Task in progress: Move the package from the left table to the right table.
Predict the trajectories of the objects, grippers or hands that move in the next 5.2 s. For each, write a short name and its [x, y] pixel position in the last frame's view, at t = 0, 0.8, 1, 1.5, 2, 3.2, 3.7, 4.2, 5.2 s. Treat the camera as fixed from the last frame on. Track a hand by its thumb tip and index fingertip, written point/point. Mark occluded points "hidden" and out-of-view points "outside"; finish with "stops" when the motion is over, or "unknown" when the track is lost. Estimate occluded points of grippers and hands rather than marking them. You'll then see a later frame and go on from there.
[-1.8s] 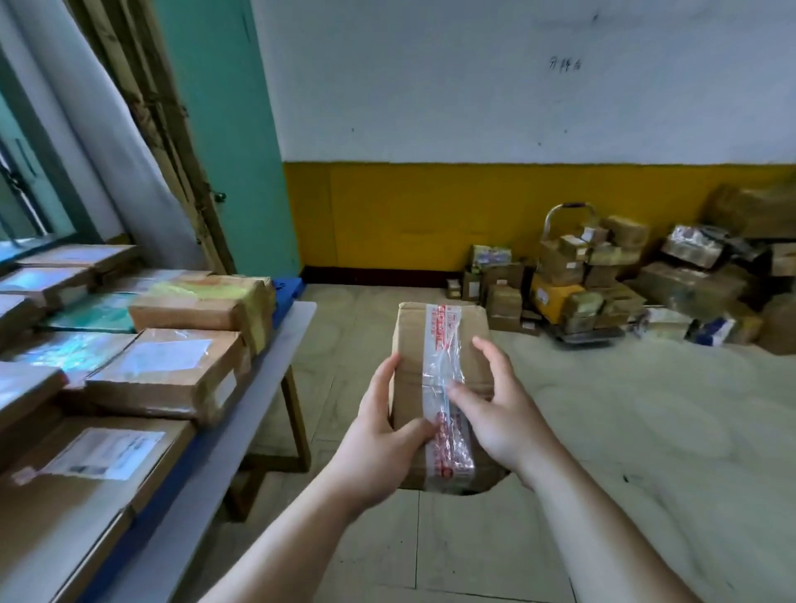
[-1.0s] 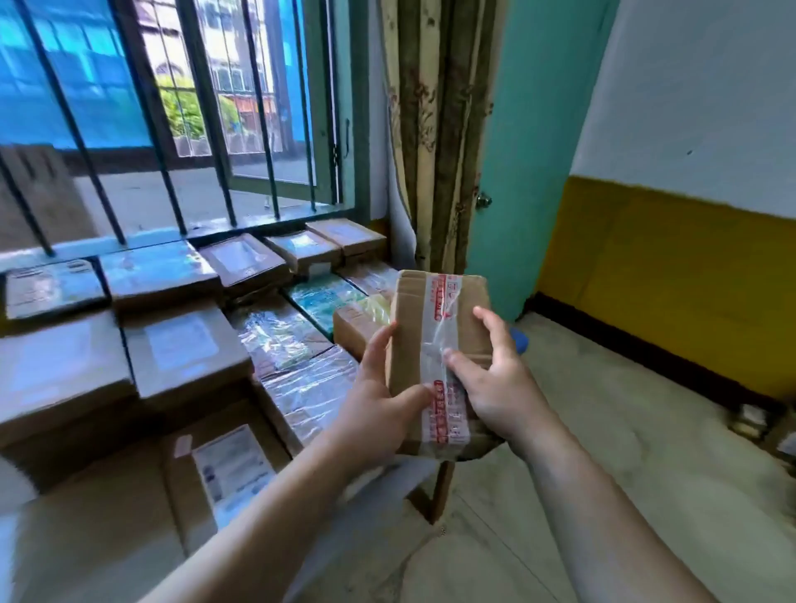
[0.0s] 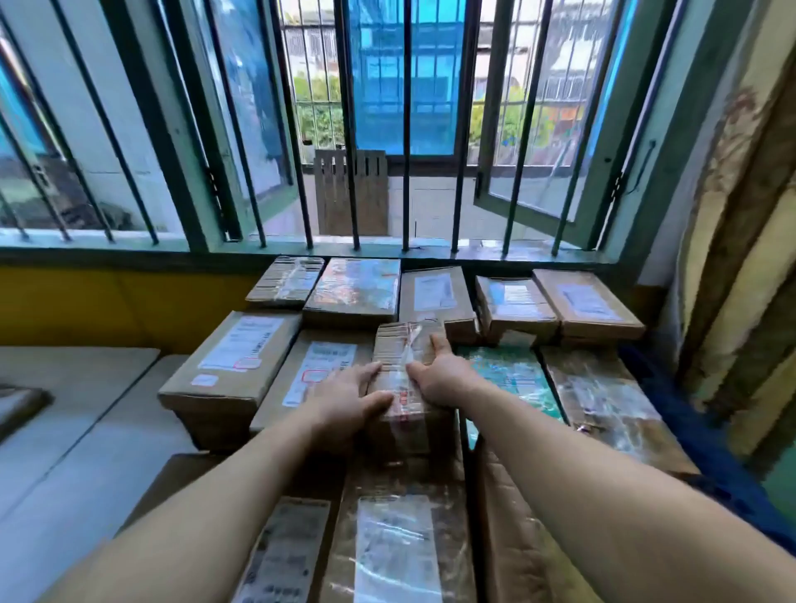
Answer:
left hand: [398, 393]/[381, 359] [226, 418]/[228, 363] [45, 473]/[54, 406] outside outside outside outside outside unknown
right hand: [408, 363]/[439, 334] [254, 367]/[296, 330] [94, 408]/[152, 367] outside outside outside outside outside unknown

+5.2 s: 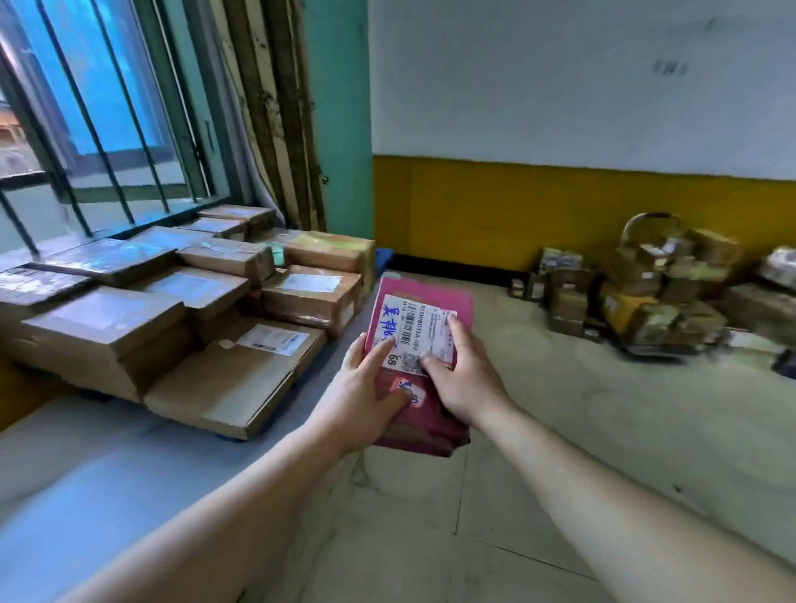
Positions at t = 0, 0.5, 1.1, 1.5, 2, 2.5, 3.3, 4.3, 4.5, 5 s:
pink box: [417, 363] [441, 260] [430, 188] [334, 171] [256, 196] [264, 215] [257, 231] stops
left hand: [410, 390]/[392, 330] [435, 268]/[424, 235] [428, 199]/[415, 173] [335, 182]/[318, 159] [268, 204]/[239, 185] [275, 212]/[241, 204] [258, 232]/[222, 223] [95, 512]/outside outside outside
right hand: [423, 350]/[451, 308] [447, 247]/[468, 224] [432, 180]/[443, 162] [333, 162]/[338, 145] [252, 186]/[246, 169] [257, 203]/[246, 194] [243, 217]/[225, 210] [17, 508]/outside outside outside

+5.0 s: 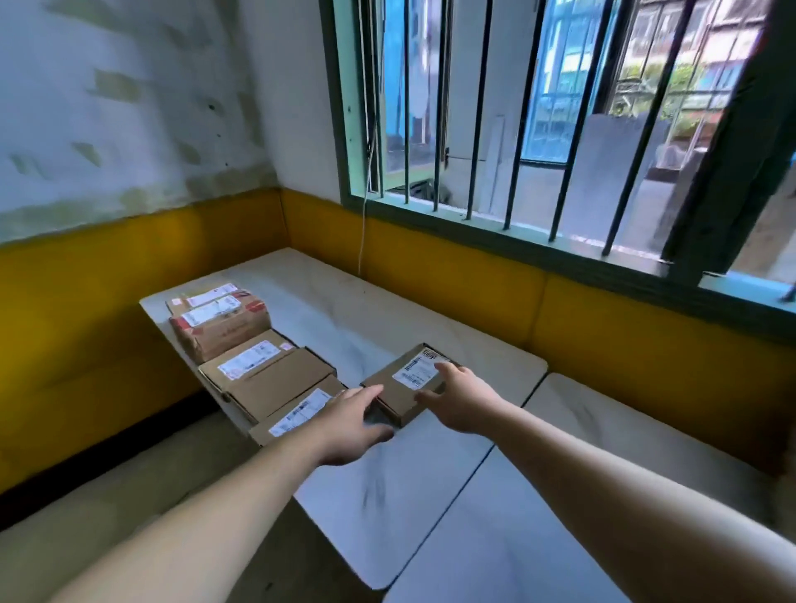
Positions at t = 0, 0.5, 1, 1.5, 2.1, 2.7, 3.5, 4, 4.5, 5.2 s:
flat brown box with white label: [410, 380] [410, 380] [410, 380] [409, 385] [440, 388] hidden hidden hidden hidden hidden
left hand: [392, 425]/[379, 380] [372, 388]/[377, 356] [381, 385]/[384, 362] [389, 385]/[398, 364] [401, 388]/[447, 353] unknown
right hand: [412, 389]/[436, 359] [402, 371]/[429, 359] [411, 373]/[435, 367] [416, 374]/[435, 377] [449, 387]/[498, 387] unknown

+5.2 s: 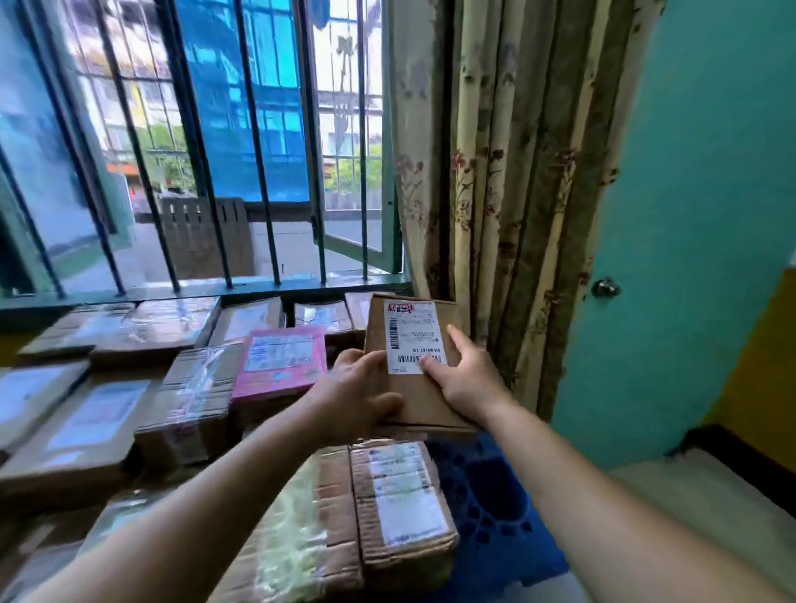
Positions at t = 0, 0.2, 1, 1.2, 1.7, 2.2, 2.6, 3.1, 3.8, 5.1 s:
flat brown box with white label: [418, 364] [400, 360] [370, 372] [373, 382] stops
left hand: [403, 395]/[387, 346] [382, 391]/[366, 347] [363, 402]/[348, 360] [351, 387]/[337, 352] [184, 418]/[171, 375] outside outside outside unknown
right hand: [418, 357]/[449, 325] [400, 354]/[427, 326] [373, 370]/[384, 357] [362, 356]/[373, 340] [193, 354]/[219, 323] outside outside outside unknown

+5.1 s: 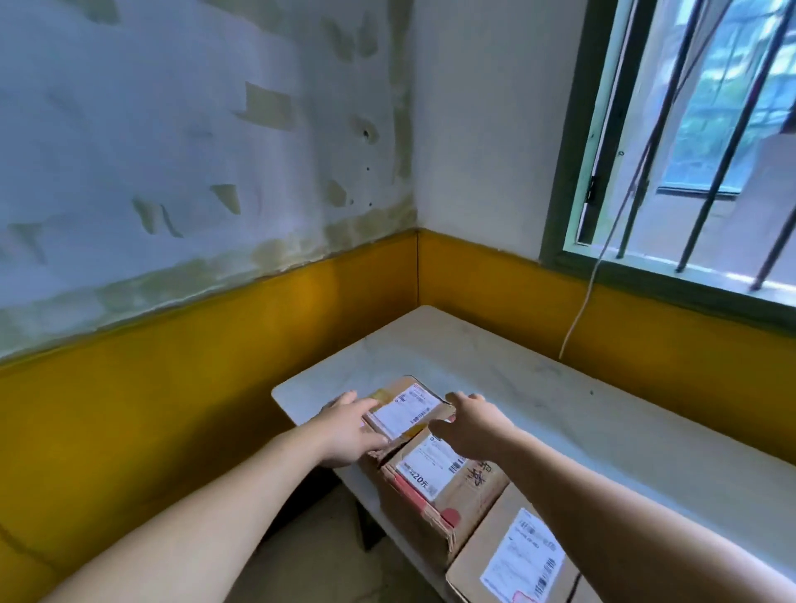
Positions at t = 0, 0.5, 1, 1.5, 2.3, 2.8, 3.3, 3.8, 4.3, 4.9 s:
small brown box with yellowish tape: [400, 414] [400, 414] [396, 417] [387, 348] outside hidden hidden hidden hidden hidden
left hand: [389, 435]/[376, 394] [388, 408]/[381, 377] [380, 422]/[381, 387] [365, 357]/[370, 325] outside unknown
right hand: [427, 418]/[444, 394] [421, 400]/[438, 388] [420, 405]/[438, 400] [404, 340]/[429, 318] outside unknown

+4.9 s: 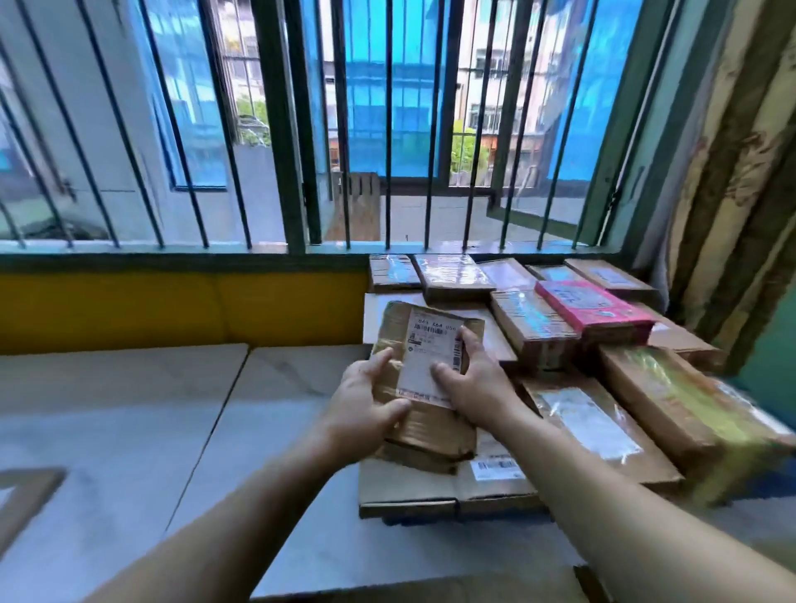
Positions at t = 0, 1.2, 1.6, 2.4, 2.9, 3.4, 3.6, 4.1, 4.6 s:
small brown box with yellowish tape: [425, 382] [392, 399] [396, 400] [321, 381] hidden hidden hidden hidden hidden
left hand: [407, 399]/[389, 345] [391, 416]/[369, 380] [379, 410]/[359, 373] outside outside outside outside outside outside
right hand: [432, 362]/[458, 325] [400, 387]/[420, 359] [397, 382]/[414, 357] outside/[61, 354] outside outside outside outside outside

